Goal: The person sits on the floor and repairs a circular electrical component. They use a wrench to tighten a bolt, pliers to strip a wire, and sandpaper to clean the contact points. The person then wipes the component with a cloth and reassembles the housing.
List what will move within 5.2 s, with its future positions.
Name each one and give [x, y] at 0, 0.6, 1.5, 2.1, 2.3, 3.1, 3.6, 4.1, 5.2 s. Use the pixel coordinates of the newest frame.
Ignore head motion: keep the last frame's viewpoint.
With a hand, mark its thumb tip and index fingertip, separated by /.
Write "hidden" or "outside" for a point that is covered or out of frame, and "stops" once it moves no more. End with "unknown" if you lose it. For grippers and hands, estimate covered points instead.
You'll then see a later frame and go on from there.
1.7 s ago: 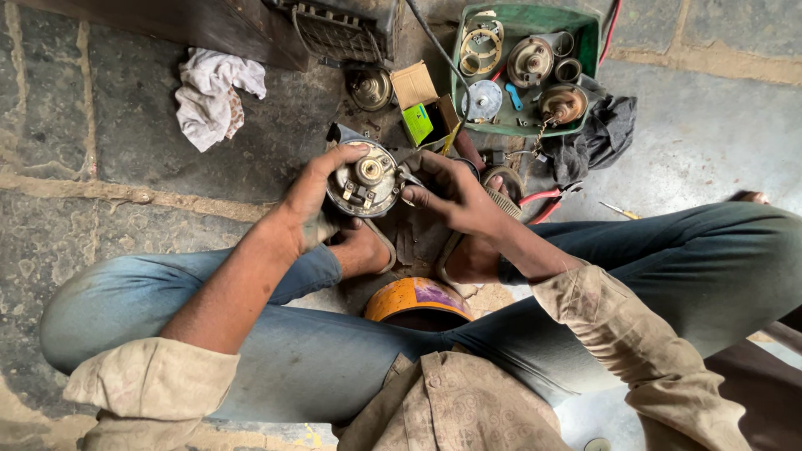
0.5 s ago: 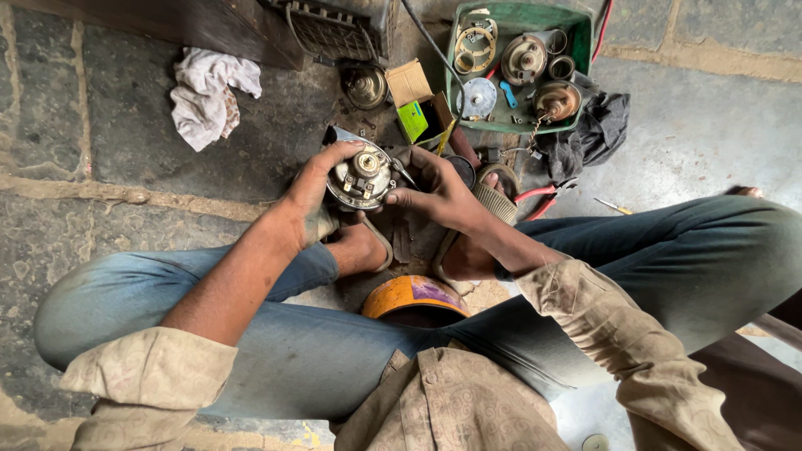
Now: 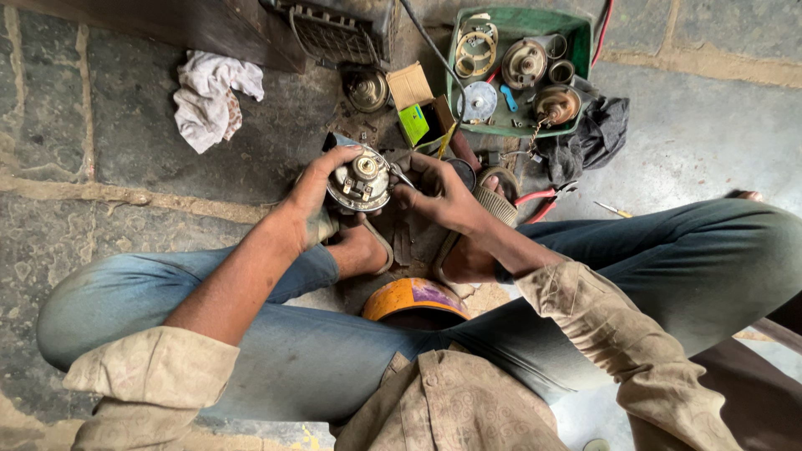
dark round horn housing: [352, 170] [352, 154] [376, 153] [347, 143] [348, 143] [331, 140] [325, 154] [329, 155] [337, 150]
metal horn coil cover with terminals: [360, 178] [364, 163] [387, 159] [444, 125] [483, 120] [495, 138] [502, 149] stops
silver diaphragm disc: hidden hidden hidden [352, 148] [354, 147] [337, 144] [331, 154] [335, 155] [344, 152]
small metal wrench: [401, 174] [421, 152] hidden hidden hidden hidden hidden hidden hidden
left hand: [354, 147]/[373, 165] [360, 145]/[375, 155] [371, 134]/[383, 134] [328, 115]/[370, 131] [326, 116]/[368, 129] [315, 104]/[356, 124] [305, 108]/[340, 123] [307, 109]/[341, 123] [314, 103]/[347, 115]
right hand: [400, 193]/[405, 157] [398, 172]/[407, 161] [371, 178]/[392, 135] [459, 120]/[450, 128] [463, 124]/[481, 117] [463, 132]/[467, 150] [405, 173]/[397, 162] [390, 161]/[386, 156] [415, 219]/[402, 210]

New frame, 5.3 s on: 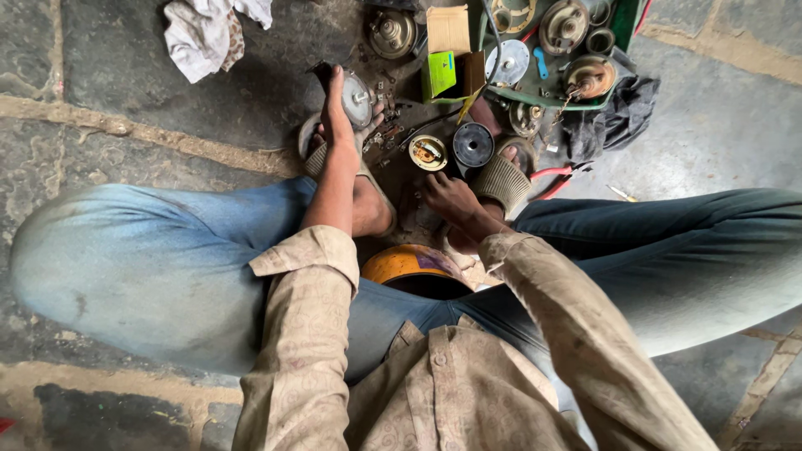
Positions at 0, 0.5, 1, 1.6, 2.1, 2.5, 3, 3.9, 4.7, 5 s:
dark round horn housing: [348, 99] [372, 100] [390, 110] [352, 106] [376, 118] [384, 126] [381, 125] [308, 113] [463, 106] [468, 106]
silver diaphragm disc: [356, 101] [380, 104] [396, 111] [438, 106] [420, 129] [420, 133] [419, 122] [334, 100] stops
left hand: [332, 39]/[362, 60] [365, 41]/[401, 56] [393, 57]/[411, 66] [333, 44]/[370, 54] [387, 53]/[411, 68] [404, 65]/[416, 86] [396, 61]/[414, 80] [255, 57]/[299, 60] [429, 84]/[424, 53] [434, 113]/[435, 80]
right hand: [419, 186]/[415, 177] [390, 109]/[408, 105] [387, 106]/[403, 109] [408, 74]/[407, 90] [419, 104]/[402, 93] [426, 93]/[401, 96] [444, 89]/[428, 93] [393, 122]/[404, 116] [498, 112]/[480, 100] [508, 117]/[490, 91]

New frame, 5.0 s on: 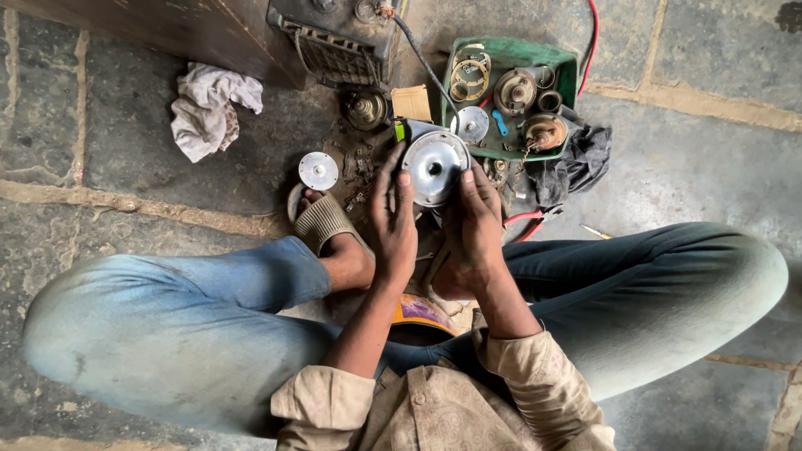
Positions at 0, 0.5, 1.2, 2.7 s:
dark round horn housing: [434, 167] [421, 173] [403, 167] [391, 164]
left hand: [403, 176]/[402, 147] [393, 172]/[391, 151] [371, 161]/[409, 149] [359, 142]/[386, 128]
right hand: [469, 173]/[453, 152] [450, 182]/[442, 156] [401, 215]/[409, 192] [524, 171]/[525, 173]

